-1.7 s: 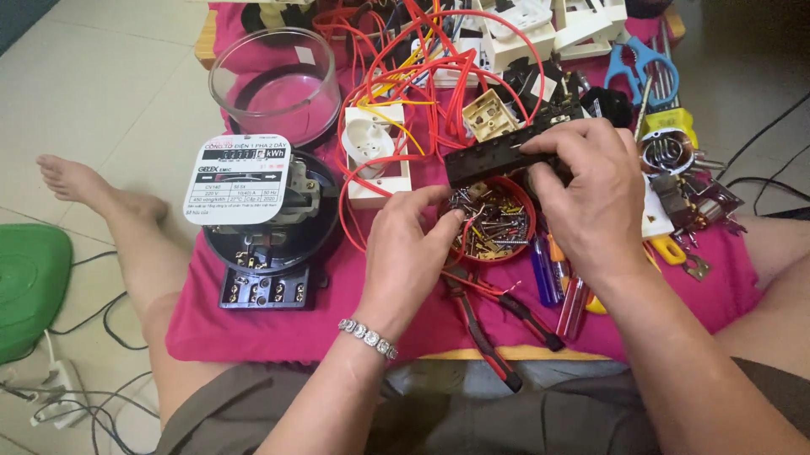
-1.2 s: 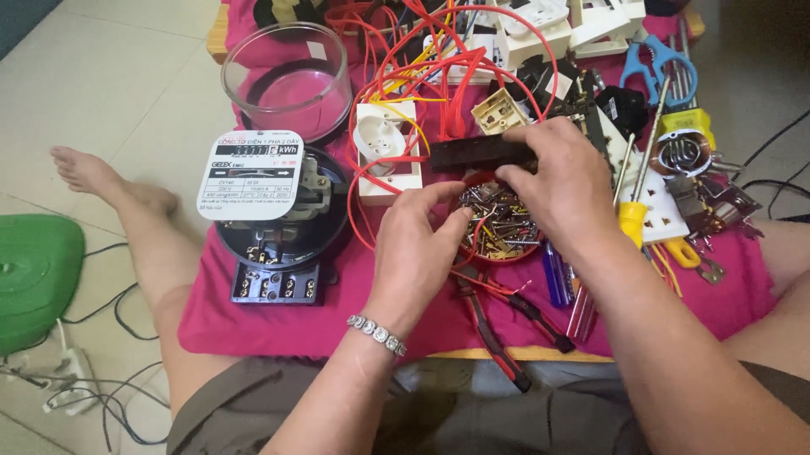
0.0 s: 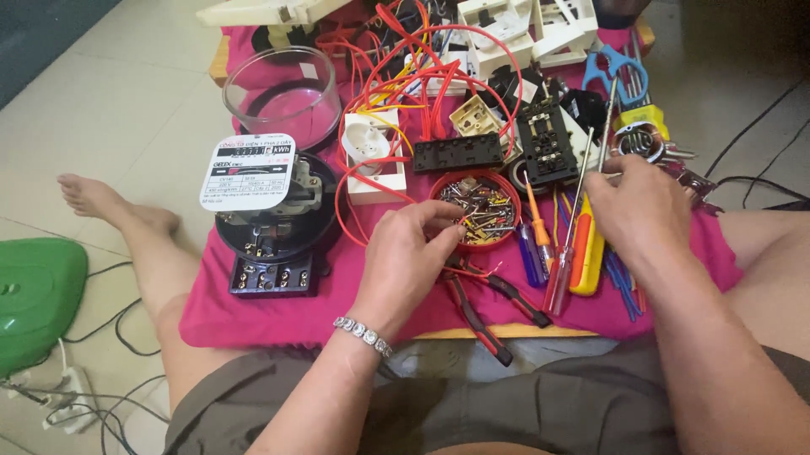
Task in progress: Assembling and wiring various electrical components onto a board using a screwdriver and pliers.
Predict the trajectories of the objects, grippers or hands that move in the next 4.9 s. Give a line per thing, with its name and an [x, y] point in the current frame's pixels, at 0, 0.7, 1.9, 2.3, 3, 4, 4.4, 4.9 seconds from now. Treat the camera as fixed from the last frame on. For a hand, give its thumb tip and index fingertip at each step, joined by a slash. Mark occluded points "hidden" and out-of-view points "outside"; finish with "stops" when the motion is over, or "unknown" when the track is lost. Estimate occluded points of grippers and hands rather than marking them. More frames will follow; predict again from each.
black switch base with brass terminals: hidden hidden hidden hidden hidden [604, 80] [509, 204] [494, 224]
red-handled screwdriver: [566, 245] [558, 236] [569, 219] [568, 244] stops
yellow-handled screwdriver: [587, 243] [581, 266] [594, 243] stops
red wire with stripped ends: [338, 205] [342, 206] [342, 196] [338, 179] [344, 183] [353, 206] [358, 214] [356, 239]
left hand: [455, 233]/[456, 216] [460, 236]/[464, 220] [456, 224]/[460, 209] [466, 204]/[472, 192] [468, 202]/[473, 198] [470, 223]/[474, 217] [454, 235]/[454, 220] [452, 255]/[454, 239]
right hand: [596, 177]/[611, 173] [540, 189]/[566, 150] [573, 151]/[583, 140] [565, 124]/[572, 118] [556, 110]/[605, 120] [650, 65]/[650, 63] [526, 183]/[518, 190] [508, 214]/[493, 215]

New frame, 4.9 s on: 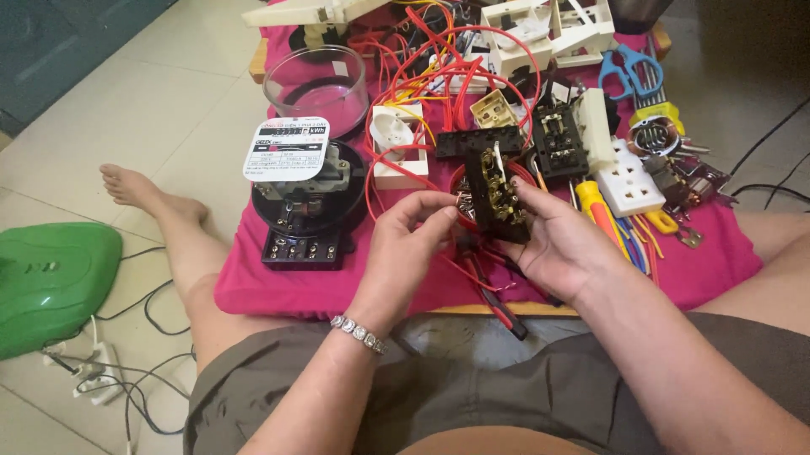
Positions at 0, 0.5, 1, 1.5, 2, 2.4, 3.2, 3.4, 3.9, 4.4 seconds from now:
black switch base with brass terminals: [496, 187] [488, 177] [424, 183] [409, 182] [412, 188] [420, 187] [409, 182] [411, 181] [410, 176] [412, 169]
red-handled screwdriver: [568, 215] [568, 215] [568, 215] [568, 215] [575, 251] [620, 256] [541, 239] [521, 263] [519, 271] [523, 276]
red wire with stripped ends: [368, 187] [352, 178] stops
left hand: [456, 214]/[459, 201] [468, 201]/[464, 199] [388, 190]/[401, 184] [374, 192]/[392, 187] [382, 189]/[389, 188] [382, 195]/[398, 187] [380, 193]/[395, 190] [382, 194]/[399, 188] [381, 192]/[396, 186] [382, 187]/[395, 176]
right hand: [509, 176]/[496, 181] [510, 169]/[502, 174] [590, 188]/[600, 188] [580, 215]/[603, 198] [557, 198]/[583, 206] [609, 208]/[612, 232] [553, 269]/[535, 233] [535, 292]/[513, 261] [535, 294]/[519, 269] [544, 272]/[539, 306]

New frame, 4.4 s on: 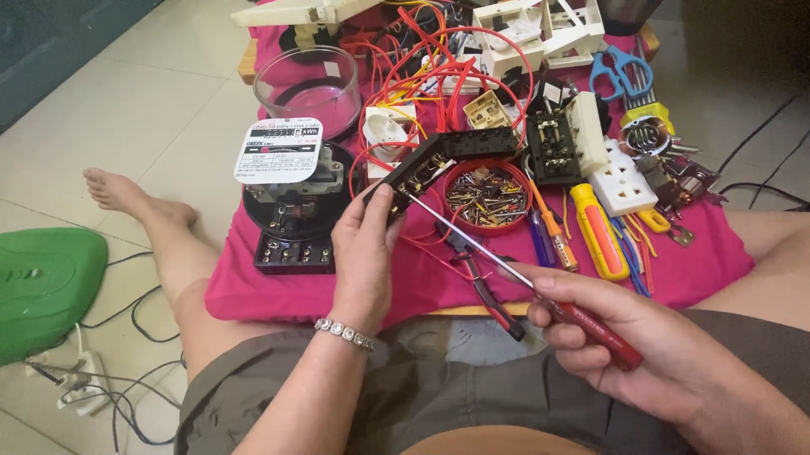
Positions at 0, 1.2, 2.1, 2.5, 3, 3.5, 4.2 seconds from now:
black switch base with brass terminals: [411, 176] [409, 166] [425, 168] [430, 167] [417, 172] [422, 168] [418, 161]
red-handled screwdriver: [525, 282] [512, 281] [519, 282] [521, 291] [515, 292] [522, 303] [518, 296]
left hand: [381, 194]/[394, 182] [385, 188]/[392, 171] [406, 193]/[411, 174] [407, 193]/[413, 174] [379, 185]/[398, 175] [386, 181]/[401, 169] [388, 179]/[403, 166]
right hand: [546, 278]/[542, 312] [534, 292]/[497, 296] [514, 285]/[505, 292] [513, 294]/[508, 292] [504, 280]/[493, 291] [516, 280]/[475, 279] [508, 279]/[459, 264]

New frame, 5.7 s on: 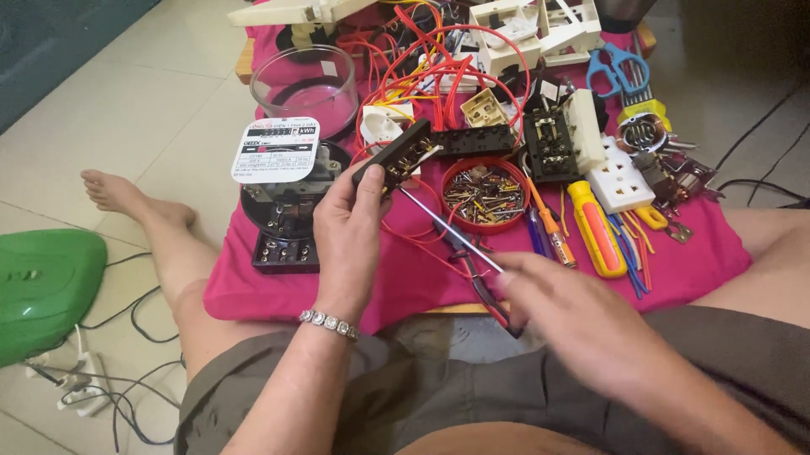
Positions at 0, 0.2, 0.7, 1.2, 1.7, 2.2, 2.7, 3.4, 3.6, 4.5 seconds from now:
black switch base with brass terminals: [397, 157] [397, 156] [418, 165] [428, 168] [433, 167] stops
red-handled screwdriver: [501, 270] [507, 284] [520, 287] [520, 298] [527, 287] [533, 287] [532, 282] [531, 274] [532, 273] [526, 259]
left hand: [374, 174]/[384, 163] [373, 174]/[381, 161] [400, 185]/[403, 168] [412, 187]/[415, 174] [416, 189]/[420, 177] [420, 191]/[424, 178] [420, 189]/[423, 176] [416, 189]/[418, 170] stops
right hand: [514, 283]/[488, 277] [509, 296]/[488, 288] [509, 301]/[509, 317] [519, 276]/[500, 294] [524, 277]/[499, 294] [527, 273]/[511, 276] [526, 270]/[511, 272] [526, 263]/[512, 273] [524, 262]/[510, 271] [521, 266]/[517, 256]

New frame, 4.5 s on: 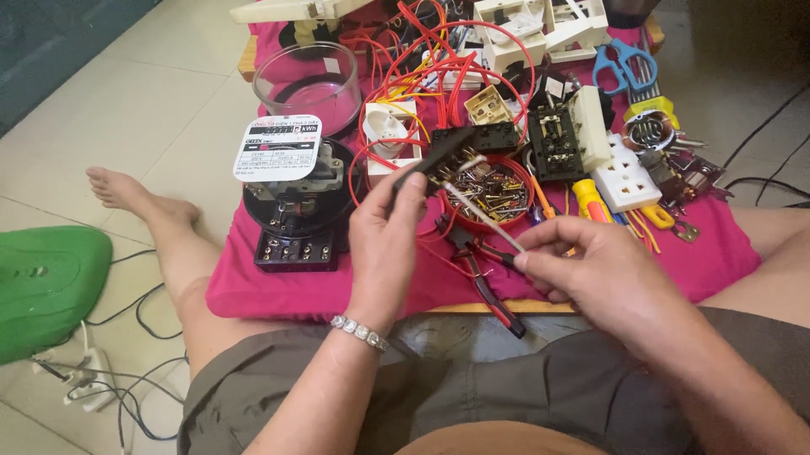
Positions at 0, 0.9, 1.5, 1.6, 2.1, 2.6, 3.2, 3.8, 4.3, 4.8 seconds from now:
black switch base with brass terminals: [439, 161] [411, 164] [481, 159] [495, 155] [509, 170] [500, 175] [476, 198] [479, 190] stops
red-handled screwdriver: [532, 259] [575, 203] [578, 178] stops
left hand: [416, 185]/[421, 169] [389, 188]/[395, 177] [494, 223]/[470, 175] [505, 227]/[483, 170] [468, 217]/[458, 200] [471, 205]/[470, 199] [455, 205]/[451, 196] [454, 220]/[452, 224] [463, 227]/[463, 226] [446, 230]/[457, 240]
right hand: [526, 266]/[521, 256] [581, 147]/[592, 147] [459, 194]/[491, 173] [483, 185]/[501, 168] [517, 180]/[515, 185] [499, 206]/[531, 176] [481, 207]/[464, 183] [472, 226]/[465, 229] [481, 216]/[479, 228] [472, 223]/[468, 229]

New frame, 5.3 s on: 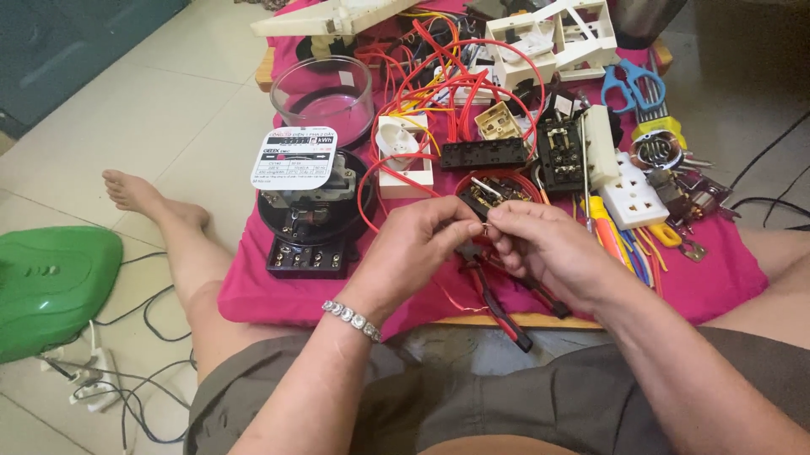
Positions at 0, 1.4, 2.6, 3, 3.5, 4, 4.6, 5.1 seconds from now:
black switch base with brass terminals: [495, 195] [504, 201] [489, 168] [483, 180] [476, 183] [473, 180] [474, 189] [471, 194]
left hand: [473, 228]/[477, 234] [458, 222]/[460, 214] [469, 205]/[473, 186] [471, 199]/[476, 189] [467, 201]/[473, 194] [458, 200]/[465, 197] [459, 192]/[458, 207] [459, 210]/[457, 215]
right hand: [498, 209]/[493, 237] [506, 220]/[538, 201] [528, 169]/[506, 213] [518, 173]/[504, 222] [500, 194]/[492, 223] [463, 227]/[486, 207] [477, 239]/[506, 203] [496, 202]/[488, 183]

